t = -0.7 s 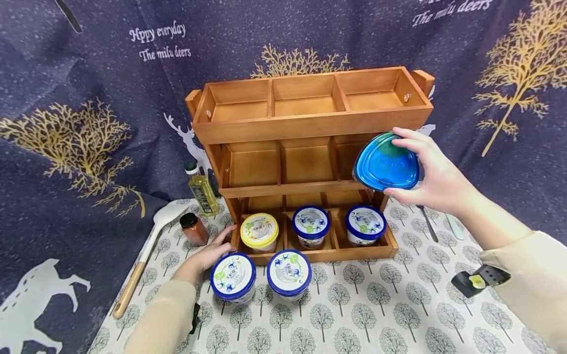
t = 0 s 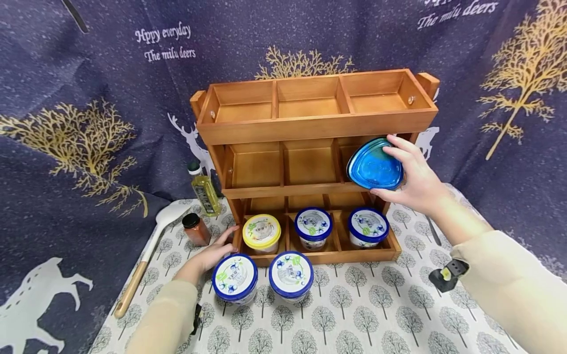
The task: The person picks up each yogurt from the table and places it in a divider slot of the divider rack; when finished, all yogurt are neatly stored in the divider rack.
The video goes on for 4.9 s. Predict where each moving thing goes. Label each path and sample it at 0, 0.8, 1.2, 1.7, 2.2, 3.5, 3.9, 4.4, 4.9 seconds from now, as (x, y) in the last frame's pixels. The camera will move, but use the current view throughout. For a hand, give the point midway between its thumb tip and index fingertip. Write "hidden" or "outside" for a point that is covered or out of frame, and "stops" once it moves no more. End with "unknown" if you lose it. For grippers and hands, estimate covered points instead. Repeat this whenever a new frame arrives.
right hand: (381, 169) (387, 161) (390, 159) (391, 158) (395, 159) (369, 205) (332, 233) (295, 271) (289, 282)

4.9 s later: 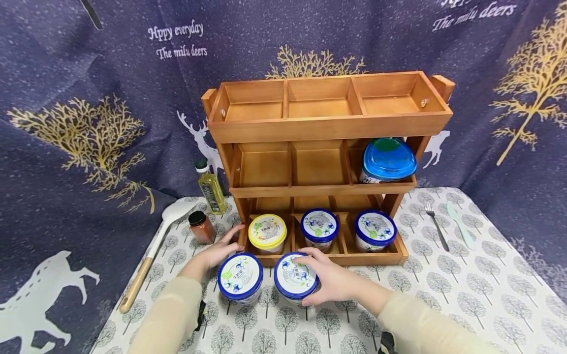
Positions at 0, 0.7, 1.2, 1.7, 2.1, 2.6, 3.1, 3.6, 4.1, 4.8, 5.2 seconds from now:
round yogurt cup with blue-rimmed white lid: (297, 277) (298, 273) (310, 248) (320, 213) (326, 196) (325, 175) (324, 170) (320, 168) (317, 166) stops
right hand: (295, 283) (298, 279) (311, 255) (322, 217) (328, 202) (329, 186) (327, 179) (322, 178) (319, 173) (319, 171) (325, 176)

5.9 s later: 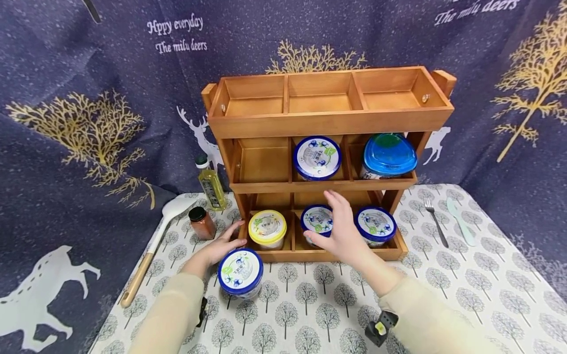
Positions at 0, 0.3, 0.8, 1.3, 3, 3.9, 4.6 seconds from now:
round yogurt cup with blue-rimmed white lid: (240, 273) (240, 273) (240, 273) (240, 273) (252, 232) (258, 180) (259, 170)
right hand: (315, 214) (297, 228) (262, 259) (246, 271) (255, 233) (261, 181) (263, 173)

